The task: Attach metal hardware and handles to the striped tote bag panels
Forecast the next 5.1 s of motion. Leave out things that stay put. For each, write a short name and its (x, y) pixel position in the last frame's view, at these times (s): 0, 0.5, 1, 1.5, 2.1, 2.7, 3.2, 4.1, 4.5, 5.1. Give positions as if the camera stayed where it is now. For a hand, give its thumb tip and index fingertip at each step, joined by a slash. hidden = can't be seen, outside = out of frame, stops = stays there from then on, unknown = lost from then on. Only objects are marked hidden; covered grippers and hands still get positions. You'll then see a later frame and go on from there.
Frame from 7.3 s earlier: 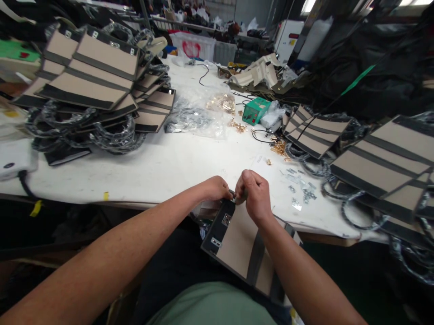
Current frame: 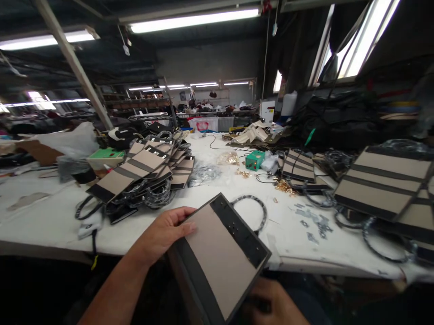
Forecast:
striped beige tote bag panel: (214, 262) (218, 277) (225, 273) (229, 271) (221, 273) (218, 273) (218, 269) (215, 266) (215, 271) (217, 275)
small rectangular metal plate: hidden hidden hidden hidden hidden hidden hidden hidden (300, 209) (238, 231)
left hand: (197, 226)/(200, 216) (207, 249)/(206, 248) (235, 243)/(241, 243) (242, 235)/(242, 231) (238, 251)/(240, 237) (241, 254)/(237, 235) stops

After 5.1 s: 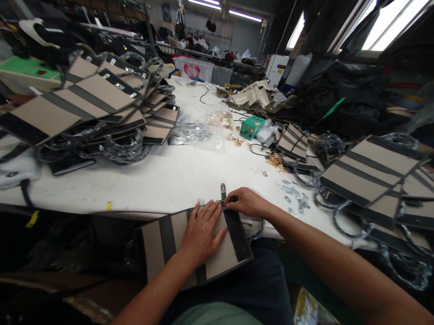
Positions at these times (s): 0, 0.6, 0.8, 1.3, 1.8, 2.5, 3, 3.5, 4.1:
striped beige tote bag panel: (195, 246) (189, 250) (183, 252) (185, 248) (186, 247) (198, 239) (195, 243) (197, 245) (193, 246)
dark-handled hand tool: hidden hidden hidden hidden hidden (308, 210) (301, 210) (280, 210) (239, 217)
small rectangular metal plate: (224, 203) (223, 208) (222, 210) (221, 214) (223, 212) (231, 203) (231, 203) (229, 205) (228, 206)
square metal backing plate: hidden hidden hidden hidden hidden (296, 211) (292, 208) (266, 213) (231, 225)
left hand: (224, 228)/(223, 206) (225, 240)/(221, 211) (226, 245)/(221, 213) (225, 225)/(223, 217) (225, 216)/(224, 212) (227, 203)/(227, 204) (225, 204)/(227, 205) (225, 206)/(226, 207) (224, 208)/(225, 207)
right hand: (228, 206)/(224, 207) (224, 209)/(225, 212) (223, 211)/(225, 214) (225, 216)/(226, 217) (227, 211)/(225, 211) (302, 212)/(299, 210) (295, 211)/(292, 206) (268, 215)/(267, 216) (234, 222)/(232, 224)

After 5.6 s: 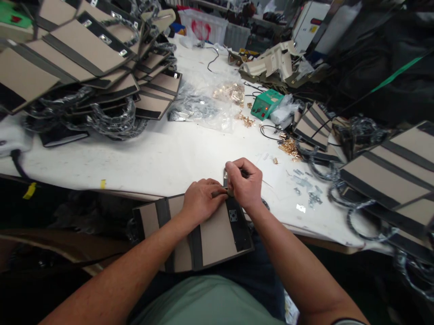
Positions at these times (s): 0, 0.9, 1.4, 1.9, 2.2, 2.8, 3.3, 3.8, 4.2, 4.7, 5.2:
dark-handled hand tool: (240, 176) (249, 187) (240, 187) (230, 189) (242, 187) (244, 191) (245, 214) (243, 210) stops
left hand: (225, 195)/(226, 192) (223, 195)/(213, 196) (222, 195)/(213, 197) (219, 194)/(211, 196) (218, 195)/(214, 198) (220, 193)/(215, 197) (222, 194)/(218, 193) (236, 250)/(239, 225) (236, 249)/(235, 222) (232, 248)/(236, 224) (234, 246)/(239, 226)
right hand: (230, 164)/(232, 175) (246, 169)/(249, 188) (233, 172)/(239, 189) (214, 184)/(224, 198) (239, 171)/(244, 188) (240, 178)/(246, 196) (237, 219)/(232, 211) (238, 217)/(234, 210) (239, 217)/(233, 209) (240, 217)/(234, 209) (242, 216)/(236, 208)

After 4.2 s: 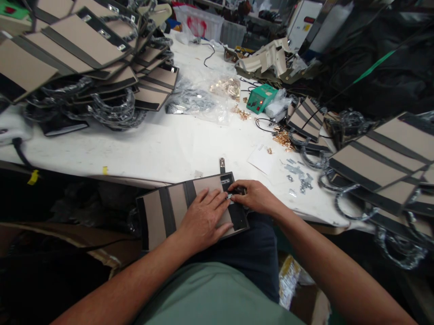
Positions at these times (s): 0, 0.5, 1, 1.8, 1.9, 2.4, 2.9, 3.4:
dark-handled hand tool: (240, 190) (239, 191) (241, 191) (257, 178) (267, 185) (251, 186) (244, 186) (223, 198)
left hand: (232, 224)/(231, 202) (228, 224)/(231, 203) (230, 222)/(235, 205) (229, 239)/(235, 206) (229, 239)/(235, 205) (231, 237)/(235, 205) (227, 238)/(234, 205) (224, 237)/(231, 208)
right hand: (234, 197)/(229, 192) (236, 198)/(230, 191) (238, 197)/(232, 190) (242, 180)/(243, 181) (265, 164)/(262, 174) (268, 167)/(264, 177) (233, 176)/(235, 190) (207, 195)/(218, 206)

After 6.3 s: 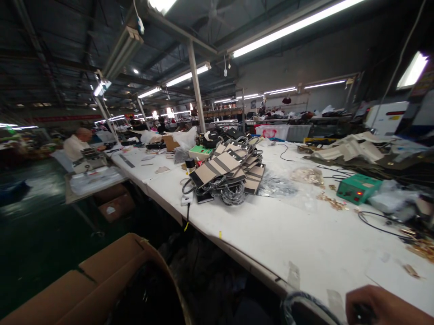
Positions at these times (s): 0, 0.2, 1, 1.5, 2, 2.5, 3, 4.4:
dark-handled hand tool: hidden (353, 298) (392, 266) (401, 320) (372, 292) (350, 291) (376, 311) outside

